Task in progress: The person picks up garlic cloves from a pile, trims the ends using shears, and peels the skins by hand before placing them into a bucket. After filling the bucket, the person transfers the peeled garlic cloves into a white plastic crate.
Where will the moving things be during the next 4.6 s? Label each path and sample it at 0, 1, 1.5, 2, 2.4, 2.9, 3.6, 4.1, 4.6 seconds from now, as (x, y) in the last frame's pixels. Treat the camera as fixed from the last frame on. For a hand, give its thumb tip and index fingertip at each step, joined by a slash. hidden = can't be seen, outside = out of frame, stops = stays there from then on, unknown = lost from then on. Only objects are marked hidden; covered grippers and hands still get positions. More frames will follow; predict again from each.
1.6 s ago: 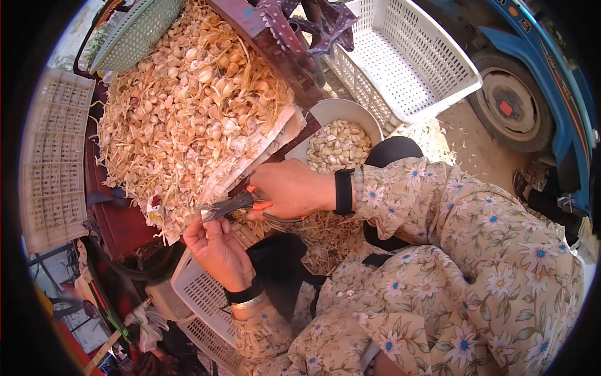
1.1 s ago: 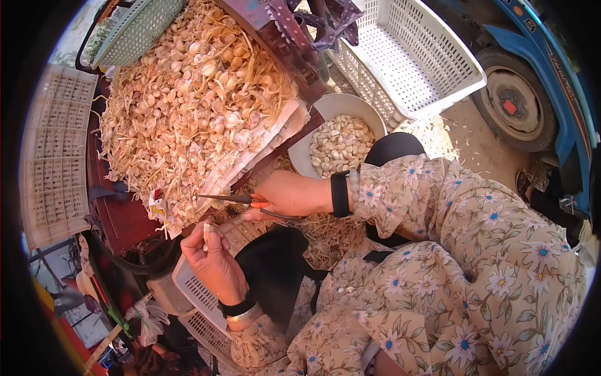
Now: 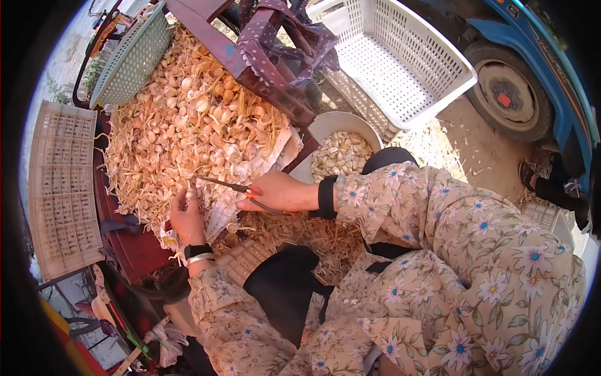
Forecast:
orange-handled shears: (242, 189) (237, 184) (237, 186) (245, 200) (251, 210) (256, 206) (238, 194) (243, 194) (242, 202)
garlic clove: (192, 193) (238, 227) (242, 201) (211, 215) (211, 224) (218, 215) (225, 224) (237, 218) (237, 221)
left hand: (192, 196)/(187, 188) (238, 233)/(229, 226) (232, 213)/(229, 196) (207, 220)/(205, 202) (199, 225)/(199, 210) (217, 220)/(210, 205) (220, 222)/(220, 209) (234, 215)/(233, 205) (236, 217)/(235, 209)
right hand: (240, 205)/(269, 202) (241, 215)/(238, 209) (244, 214)/(243, 210) (249, 232)/(248, 213) (265, 221)/(265, 200) (262, 220)/(274, 200) (236, 226)/(239, 211) (248, 219)/(249, 208) (250, 223)/(256, 212)

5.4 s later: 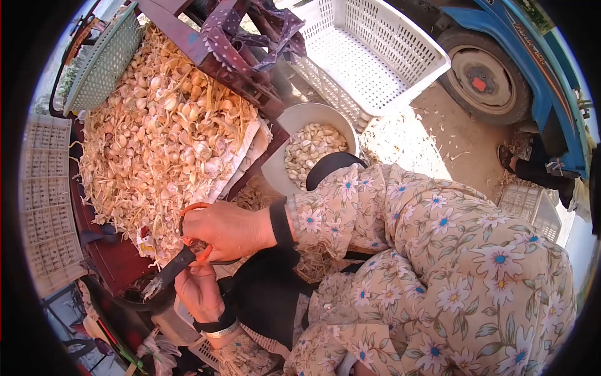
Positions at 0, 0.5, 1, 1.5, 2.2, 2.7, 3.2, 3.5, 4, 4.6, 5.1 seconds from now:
orange-handled shears: (187, 256) (203, 262) (203, 233) (205, 223) (203, 199) (204, 200) (202, 253) (205, 230) (210, 251) (221, 281) (226, 276)
garlic clove: hidden hidden hidden (157, 223) (203, 237) (198, 250) (210, 252) (217, 253) (225, 279) (234, 318) (208, 312)
left hand: (178, 255)/(180, 247) (193, 321)/(190, 316) (177, 192)/(173, 180) (154, 214)/(154, 207) (188, 235)/(197, 232) (183, 254)/(192, 246) (197, 245)/(201, 236) (202, 252)/(212, 247) (214, 280)/(222, 280) (218, 317)/(226, 314) (199, 315)/(198, 306)
right hand: (200, 264)/(194, 239) (220, 269)/(214, 246) (217, 247)/(217, 225) (213, 240)/(221, 221) (204, 237)/(205, 227) (204, 233)/(212, 240) (216, 262)/(210, 242) (215, 258)/(215, 244) (221, 273)/(227, 272) (228, 279)/(228, 268) (240, 285)/(229, 261)

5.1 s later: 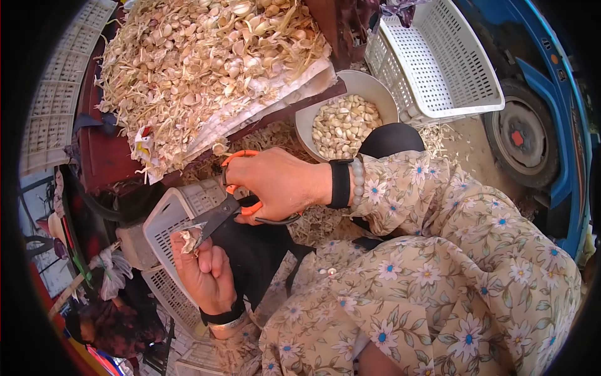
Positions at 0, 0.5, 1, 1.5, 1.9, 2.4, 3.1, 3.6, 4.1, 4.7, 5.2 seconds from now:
orange-handled shears: (231, 204) (235, 204) (236, 147) (247, 110) (246, 105) (238, 143) (240, 154) (242, 166) (240, 153) (269, 112) (262, 108)
garlic clove: hidden hidden hidden (187, 100) (185, 115) (180, 145) (182, 195) hidden hidden hidden hidden
garlic clove: hidden hidden hidden hidden hidden hidden hidden hidden (221, 106) (213, 141) hidden
left hand: (179, 241)/(182, 229) (179, 239)/(185, 238) (169, 234)/(167, 228) (192, 99)/(182, 95) (189, 114)/(181, 101) (185, 154)/(172, 146) (187, 197)/(178, 194) (182, 167)/(179, 157) (223, 114)/(219, 104) (212, 139)/(210, 138) (188, 105)/(183, 103)
right hand: (243, 219)/(241, 188) (238, 233)/(258, 208) (228, 169)/(249, 164) (231, 123)/(257, 139) (229, 124)/(248, 131) (237, 170)/(254, 142) (230, 170)/(271, 184) (233, 189)/(261, 183) (238, 183)/(258, 161) (254, 111)/(266, 144) (246, 112)/(261, 139)

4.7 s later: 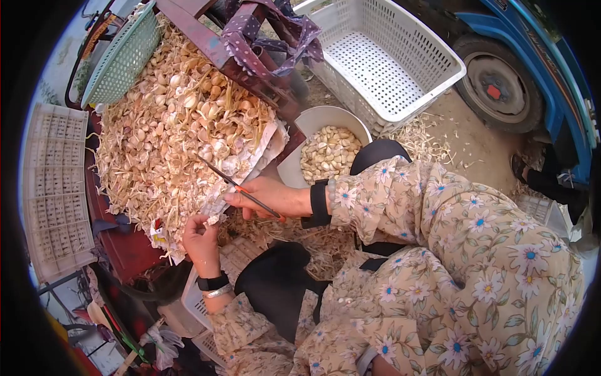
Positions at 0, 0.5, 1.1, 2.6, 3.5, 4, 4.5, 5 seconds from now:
orange-handled shears: (240, 190) (235, 187) (237, 187) (227, 196) (240, 213) (245, 210) (238, 148) (240, 137)
garlic clove: hidden hidden hidden hidden (192, 224) (206, 219) hidden hidden
left hand: (211, 219)/(209, 218) (184, 192)/(180, 192) (163, 195)/(171, 197) (162, 183)/(155, 180) (196, 226)/(185, 224) (199, 224)/(194, 217) (297, 190)/(293, 183) (296, 188)/(299, 184)
right hand: (226, 196)/(249, 214) (222, 197)/(245, 211) (224, 200)/(252, 211) (220, 215)/(243, 209) (242, 235)/(258, 215) (249, 232)/(270, 212) (232, 159)/(258, 184) (229, 154)/(248, 161)

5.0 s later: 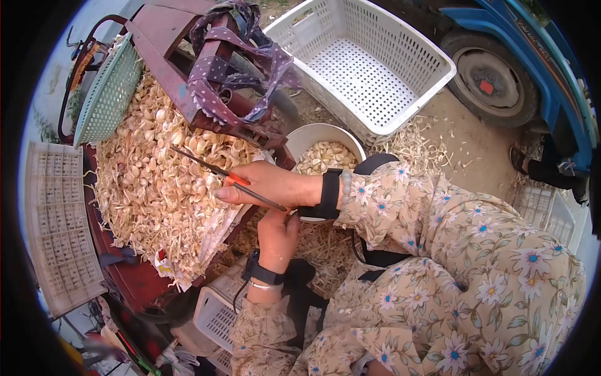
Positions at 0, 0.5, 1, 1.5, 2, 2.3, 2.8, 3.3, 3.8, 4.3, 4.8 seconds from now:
orange-handled shears: (228, 176) (224, 190) (224, 221) (230, 239) (236, 248) (240, 256) (230, 237) (230, 172) (227, 188) (227, 196) (222, 202)
garlic clove: hidden hidden (177, 233) (194, 246) (199, 263) (203, 270) (226, 276) hidden hidden hidden hidden
left hand: (292, 215)/(294, 210) (195, 196)/(185, 182) (175, 234)/(169, 234) (192, 251)/(184, 242) (201, 267)/(190, 264) (203, 271)/(195, 266) (228, 277)/(217, 270) (308, 220)/(304, 213) (203, 230)/(198, 218) (186, 212)/(184, 208) (201, 205)/(194, 195)
right hand: (218, 197)/(240, 197) (216, 211)/(240, 212) (219, 243)/(247, 232) (234, 265)/(251, 239) (246, 269)/(251, 236) (250, 276)/(263, 251) (222, 247)/(249, 260) (220, 193)/(244, 191) (221, 212)/(246, 202) (220, 216)/(246, 209) (216, 222)/(242, 216)

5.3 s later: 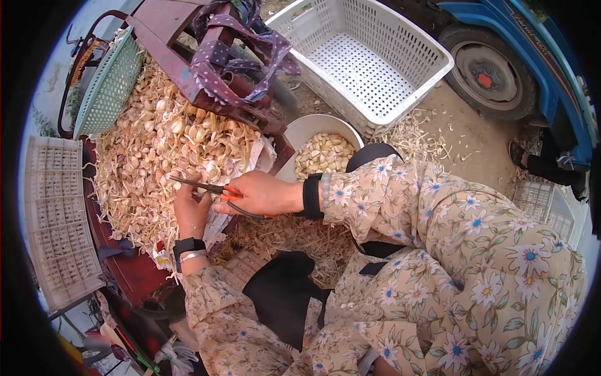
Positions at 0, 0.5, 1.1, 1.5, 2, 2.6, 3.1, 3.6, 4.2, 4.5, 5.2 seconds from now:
orange-handled shears: (222, 191) (227, 211) (239, 230) (228, 202) (229, 225) (251, 205) (230, 185) (226, 198) (233, 220) (227, 189) (226, 176)
garlic clove: (199, 190) (184, 224) (204, 245) (212, 254) (230, 260) hidden hidden hidden hidden hidden hidden
garlic clove: hidden hidden hidden hidden hidden hidden hidden (170, 208) (193, 236) (204, 243) hidden
left hand: (205, 194)/(200, 184) (183, 225)/(174, 217) (203, 246)/(194, 241) (207, 256)/(202, 247) (234, 248)/(232, 252) (213, 307)/(210, 304) (181, 195)/(180, 181) (167, 213)/(165, 209) (187, 241)/(182, 230) (200, 246)/(200, 235) (189, 189)/(186, 188)
right hand: (218, 210)/(243, 204) (237, 234)/(247, 204) (246, 252)/(266, 226) (222, 218)/(252, 227) (246, 256)/(236, 240) (274, 218)/(275, 203) (239, 206)/(253, 207) (235, 218)/(246, 200) (239, 240)/(250, 214) (221, 208)/(254, 201) (219, 196)/(247, 187)

